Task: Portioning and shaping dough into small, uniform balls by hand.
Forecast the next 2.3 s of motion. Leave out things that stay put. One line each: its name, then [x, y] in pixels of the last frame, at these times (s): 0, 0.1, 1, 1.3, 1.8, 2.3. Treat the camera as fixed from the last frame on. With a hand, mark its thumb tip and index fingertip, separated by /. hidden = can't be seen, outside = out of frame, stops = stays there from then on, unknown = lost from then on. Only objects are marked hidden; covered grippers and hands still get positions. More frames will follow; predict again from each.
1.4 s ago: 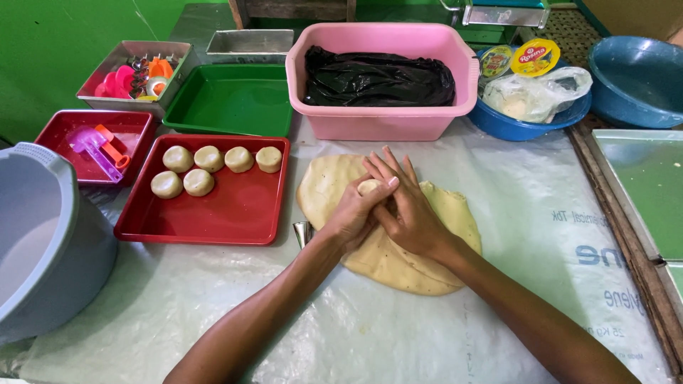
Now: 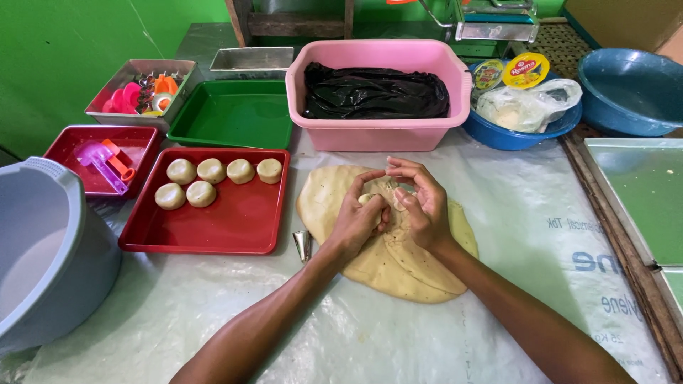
small dough ball: [370, 203] [370, 202] [375, 214] [386, 206] [426, 193] [371, 200]
left hand: [383, 203]/[384, 174] [384, 203]/[385, 172] [381, 192]/[381, 169] [355, 168]/[385, 163] [361, 167]/[386, 164] [354, 166]/[388, 161]
right hand: [396, 189]/[386, 172] [396, 188]/[386, 172] [390, 192]/[384, 172] [371, 210]/[368, 182] [446, 149]/[413, 186] [369, 209]/[363, 185]

